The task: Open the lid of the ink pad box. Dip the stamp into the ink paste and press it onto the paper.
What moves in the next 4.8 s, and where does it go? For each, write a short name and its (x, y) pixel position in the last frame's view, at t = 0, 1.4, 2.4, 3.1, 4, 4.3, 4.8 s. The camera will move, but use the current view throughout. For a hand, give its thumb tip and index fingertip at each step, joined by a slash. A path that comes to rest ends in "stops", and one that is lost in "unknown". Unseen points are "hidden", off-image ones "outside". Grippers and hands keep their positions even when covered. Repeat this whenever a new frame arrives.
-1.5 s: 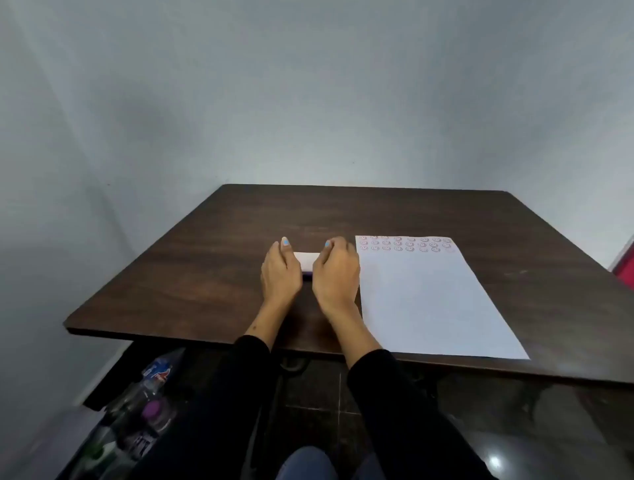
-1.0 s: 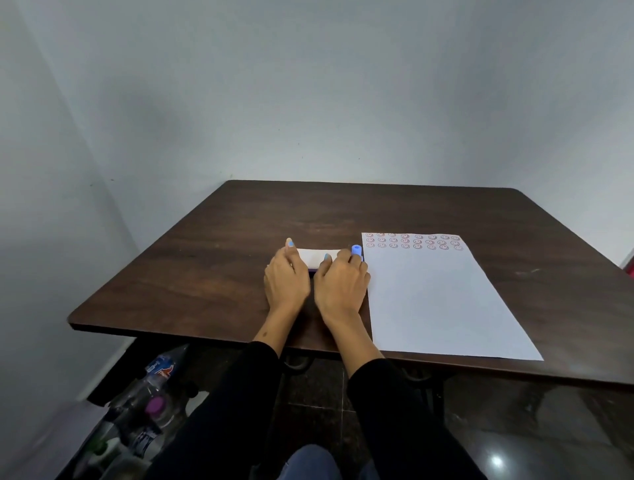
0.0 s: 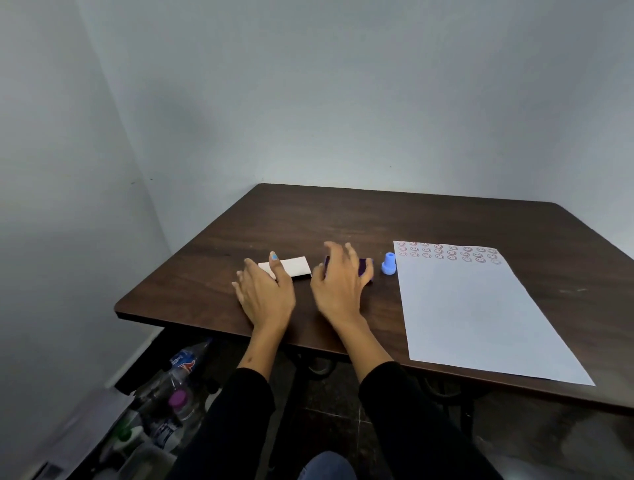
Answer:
small blue stamp: (389, 261) (382, 254) (419, 231) (348, 251) (345, 257) (345, 257) (412, 231)
round blue stamp cap: (388, 269) (375, 262) (398, 289) stops
left hand: (269, 258)/(246, 262) (375, 265)/(371, 258) (367, 285)/(336, 234) (351, 278)/(331, 251) (350, 275)/(333, 255) (351, 278)/(332, 254) (364, 270)/(353, 244)
right hand: (323, 266)/(326, 244) (375, 251)/(383, 247) (422, 232)/(413, 228) (343, 246)/(347, 246) (339, 256)/(347, 253) (340, 256)/(348, 252) (409, 224)/(418, 230)

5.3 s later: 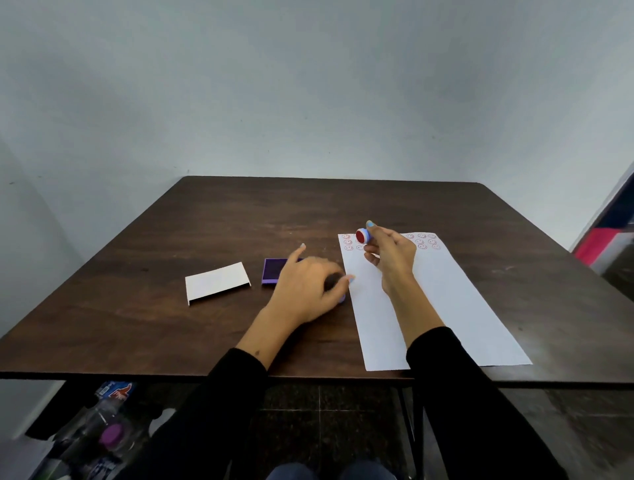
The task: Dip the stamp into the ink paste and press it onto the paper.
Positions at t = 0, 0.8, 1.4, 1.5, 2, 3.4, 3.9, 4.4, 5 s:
small blue stamp: (366, 236) (372, 238) (357, 247) (356, 248) (352, 252) (367, 240) (380, 234) (378, 234) (374, 235)
round blue stamp cap: (341, 297) (336, 296) (336, 296) (336, 296) (336, 296) (336, 296) (336, 296) (336, 296) (317, 233)
left hand: (351, 272)/(343, 275) (362, 285)/(349, 243) (361, 288)/(349, 242) (360, 288)/(347, 242) (359, 287)/(344, 242) (358, 287)/(345, 243) (358, 277)/(344, 239) (341, 303)/(338, 284) (322, 235)/(318, 229)
right hand: (367, 222)/(368, 228) (372, 227)/(374, 229) (352, 243)/(361, 238) (351, 244)/(361, 239) (347, 247)/(356, 242) (357, 236)/(367, 238) (371, 224)/(383, 231) (371, 227)/(381, 230) (368, 228)/(379, 230)

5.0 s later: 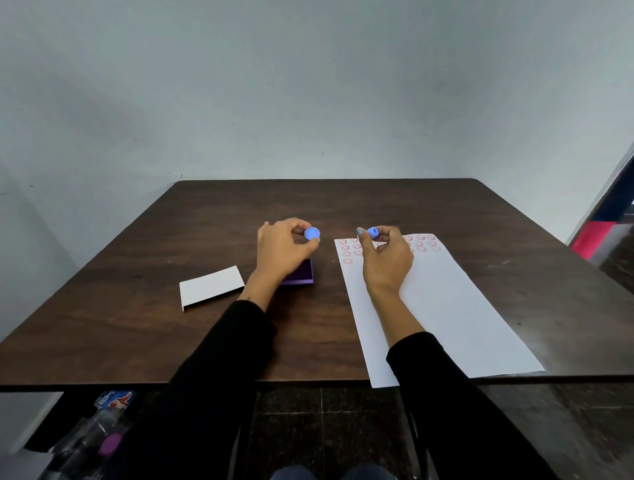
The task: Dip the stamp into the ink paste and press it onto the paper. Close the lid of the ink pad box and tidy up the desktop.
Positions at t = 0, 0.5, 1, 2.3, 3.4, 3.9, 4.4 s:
small blue stamp: (369, 234) (355, 215) (316, 222) (313, 225) (326, 247) stops
round blue stamp cap: (312, 234) (303, 228) (304, 230) (305, 231) (323, 258) stops
left hand: (317, 235)/(313, 229) (309, 228)/(303, 219) (311, 231)/(305, 221) (313, 239)/(306, 227) (296, 231)/(291, 214) (224, 230)/(216, 215) (178, 272)/(176, 297)
right hand: (363, 227)/(374, 229) (350, 206)/(360, 210) (311, 222)/(321, 216) (309, 226)/(314, 220) (319, 247)/(321, 241) (301, 212)/(305, 210) (225, 278)/(238, 272)

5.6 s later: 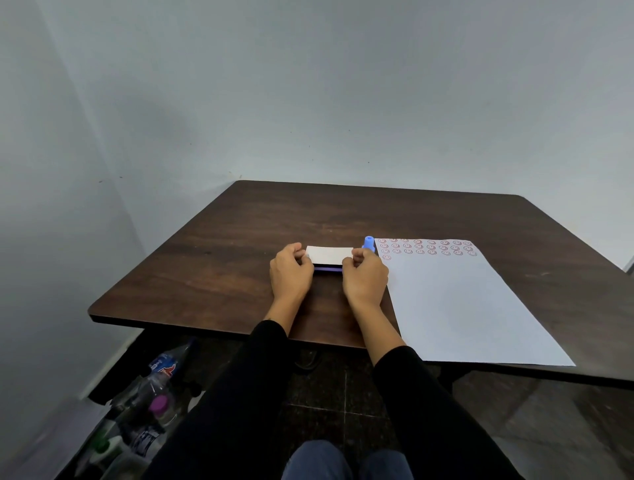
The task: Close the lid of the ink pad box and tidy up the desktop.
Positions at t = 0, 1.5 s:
left hand: (303, 257)/(298, 245) (341, 269)/(306, 241)
right hand: (353, 256)/(355, 250) (393, 269)/(399, 250)

